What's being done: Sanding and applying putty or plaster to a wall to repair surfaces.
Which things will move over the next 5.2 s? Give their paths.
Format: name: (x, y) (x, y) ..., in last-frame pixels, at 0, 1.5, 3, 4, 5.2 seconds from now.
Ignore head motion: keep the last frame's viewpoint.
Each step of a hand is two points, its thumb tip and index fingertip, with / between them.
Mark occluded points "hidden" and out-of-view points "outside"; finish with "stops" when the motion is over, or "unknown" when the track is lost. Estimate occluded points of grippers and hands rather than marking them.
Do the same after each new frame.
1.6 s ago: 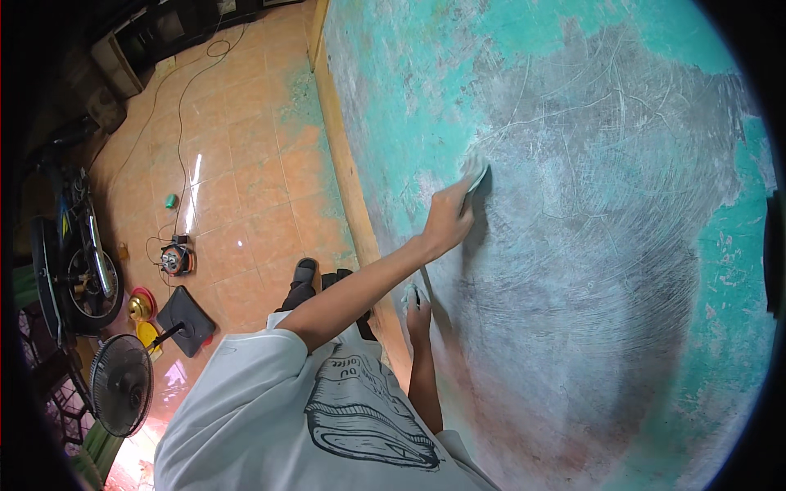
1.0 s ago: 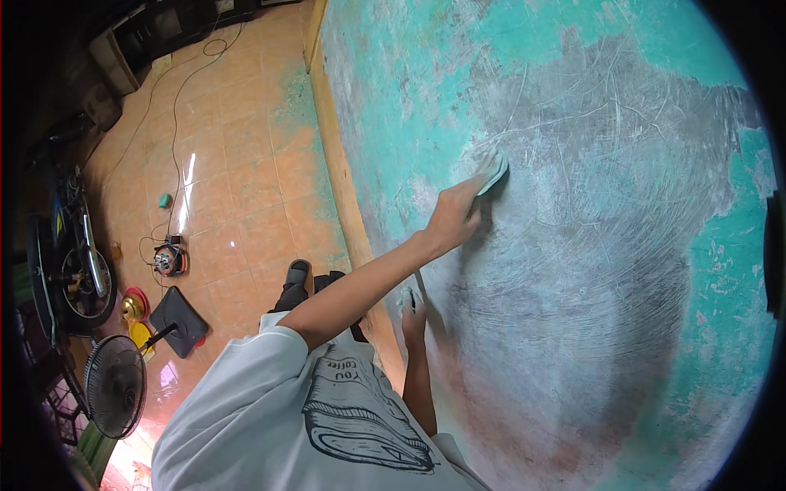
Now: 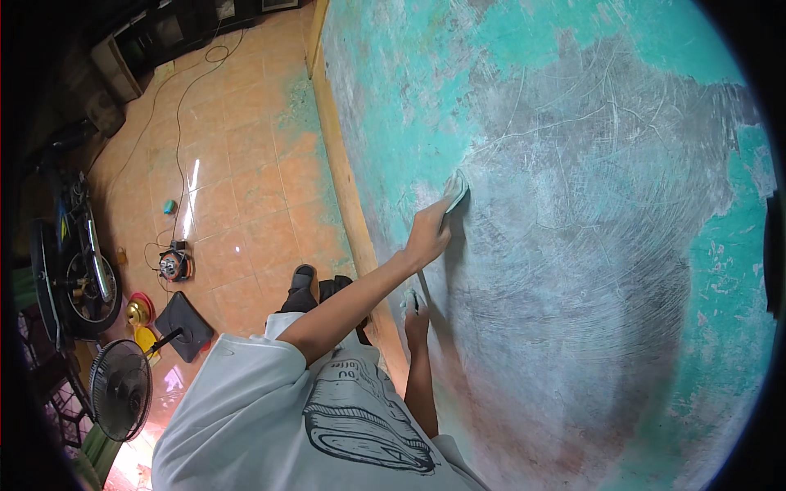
folded teal sandpaper: (458, 191) (520, 187) (535, 188) (498, 213) (516, 203)
left hand: (447, 216)/(460, 186) (496, 220)/(511, 189) (508, 215)/(530, 186) (482, 233)/(503, 207) (501, 230)/(521, 201)

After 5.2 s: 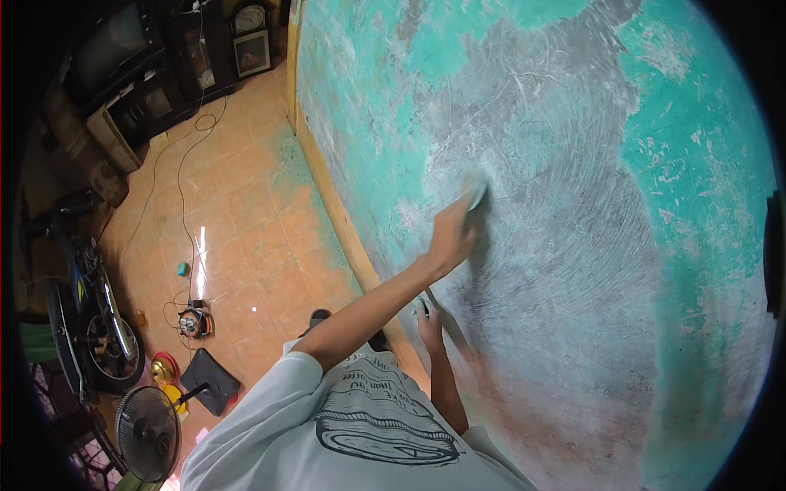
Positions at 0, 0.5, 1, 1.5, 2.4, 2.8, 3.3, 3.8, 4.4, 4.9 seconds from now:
folded teal sandpaper: (475, 190) (425, 227) (421, 226) (423, 219) (421, 213) (418, 209) (422, 210) (448, 215) (430, 214) (427, 221)
green-handled putty knife: (421, 302) (419, 324) (422, 327) (418, 326) (419, 320) (420, 320) (419, 320) (422, 327) (418, 318) (419, 313)
left hand: (470, 217)/(479, 186) (430, 248)/(428, 222) (427, 246)/(424, 223) (427, 242)/(424, 221) (429, 240)/(426, 217) (425, 236)/(421, 212) (426, 234)/(426, 215) (439, 243)/(441, 222) (428, 239)/(429, 217) (428, 246)/(430, 218)
right hand: (418, 301)/(415, 311) (417, 327)/(416, 332) (419, 330)/(418, 332) (415, 329)/(416, 331) (416, 328)/(417, 328) (416, 325)/(417, 324) (415, 325)/(414, 324) (414, 321)/(413, 322) stops

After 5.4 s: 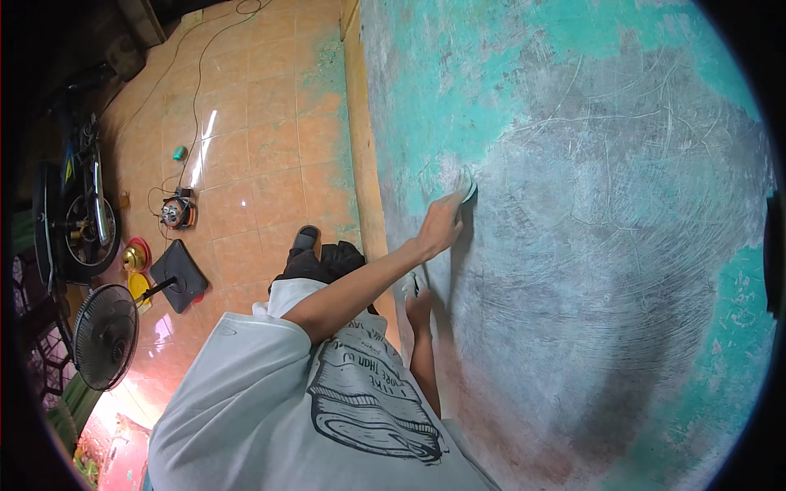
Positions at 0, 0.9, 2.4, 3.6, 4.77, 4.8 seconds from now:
folded teal sandpaper: (469, 189) (478, 180) (475, 180) (469, 213) (453, 212) (442, 213)
left hand: (456, 213)/(468, 190) (463, 208)/(477, 180) (462, 207)/(475, 182) (466, 231)/(466, 215) (452, 220)/(452, 210) (445, 220)/(445, 211)
right hand: (411, 281)/(409, 280) (411, 280)/(408, 280) (412, 276)/(409, 276) (400, 313)/(399, 311) (404, 294)/(400, 290) (401, 297)/(399, 292)

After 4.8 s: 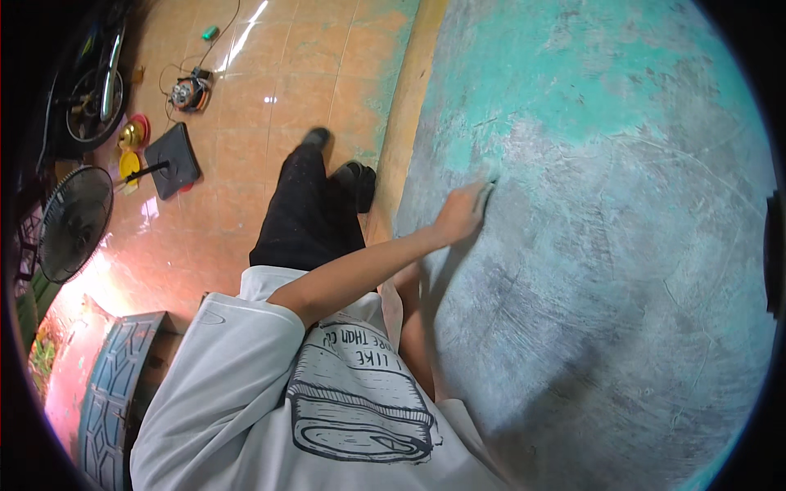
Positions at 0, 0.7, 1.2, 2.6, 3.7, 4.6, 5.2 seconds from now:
folded teal sandpaper: (490, 182) (466, 167) (489, 179) (531, 146) (540, 210) (582, 197) (579, 217)
green-handled putty knife: hidden (403, 255) (401, 234) (414, 233) (418, 228) (426, 223) (448, 202)
left hand: (491, 191)/(493, 181) (468, 169)/(469, 160) (490, 199)/(497, 189) (526, 164)/(527, 153) (518, 222)/(532, 207) (554, 224)/(572, 203) (562, 226)/(575, 218)
right hand: (404, 254)/(403, 248) (397, 259)/(403, 260) (396, 257)/(407, 242) (413, 237)/(416, 234) (409, 248)/(420, 234) (405, 247)/(414, 238) (414, 222)/(421, 218)

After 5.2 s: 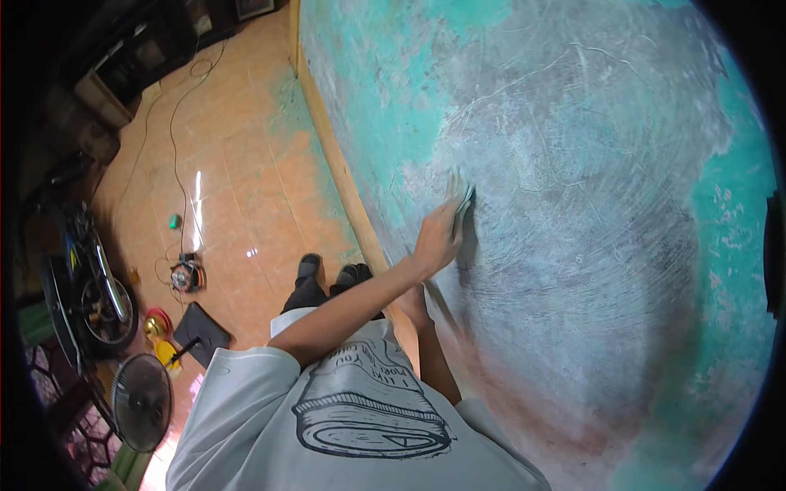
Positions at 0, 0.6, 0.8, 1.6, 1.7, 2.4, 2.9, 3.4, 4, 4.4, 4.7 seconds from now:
folded teal sandpaper: (465, 198) (395, 207) (332, 198) (276, 169) (275, 175) (285, 179) (288, 188) (291, 189) (294, 193) stops
green-handled putty knife: (408, 252) (402, 267) (414, 245) (420, 201) (418, 206) (418, 199) (418, 200) (418, 209) (423, 207) (426, 214) (426, 215)
left hand: (460, 213)/(463, 201) (381, 222)/(397, 202) (322, 200)/(328, 189) (274, 154)/(276, 163) (274, 161)/(277, 168) (286, 165)/(287, 175) (290, 173)/(290, 183) (291, 175)/(291, 186) (293, 178)/(296, 187) (294, 181)/(296, 190) (292, 184)/(294, 193)
right hand: (394, 280)/(398, 274) (401, 272)/(402, 268) (413, 255)/(408, 250) (410, 210)/(414, 208) (411, 212)/(417, 211) (410, 206)/(416, 204) (411, 205)/(416, 204) (410, 213)/(417, 212) (415, 212)/(421, 212) (421, 218)/(424, 218) (423, 220)/(425, 221)

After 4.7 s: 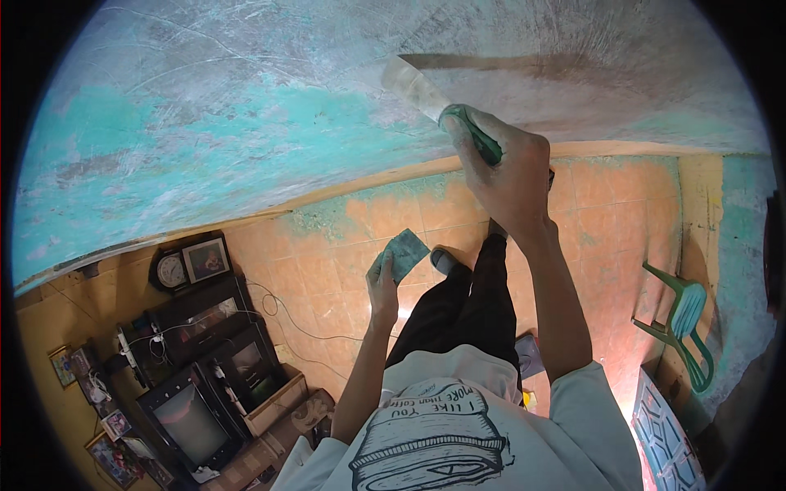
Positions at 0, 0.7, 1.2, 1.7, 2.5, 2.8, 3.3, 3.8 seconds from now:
folded teal sandpaper: (404, 254) (399, 261) (408, 259) (405, 260) (400, 265) (396, 263) (387, 262) (387, 253)
green-handled putty knife: (448, 114) (451, 115) (450, 111) (424, 107) (413, 122) (415, 113) (410, 124) (426, 117)
left hand: (388, 254)/(400, 251) (382, 260)/(395, 257) (392, 256)/(405, 256) (390, 257)/(403, 256) (388, 267)/(396, 263) (381, 264)/(391, 260) (371, 262)/(383, 259) (374, 253)/(385, 248)
right hand: (454, 122)/(457, 117) (457, 125)/(457, 118) (454, 122)/(458, 114) (429, 122)/(435, 111) (416, 137)/(416, 128) (413, 135)/(425, 118) (404, 142)/(418, 123) (421, 137)/(438, 114)

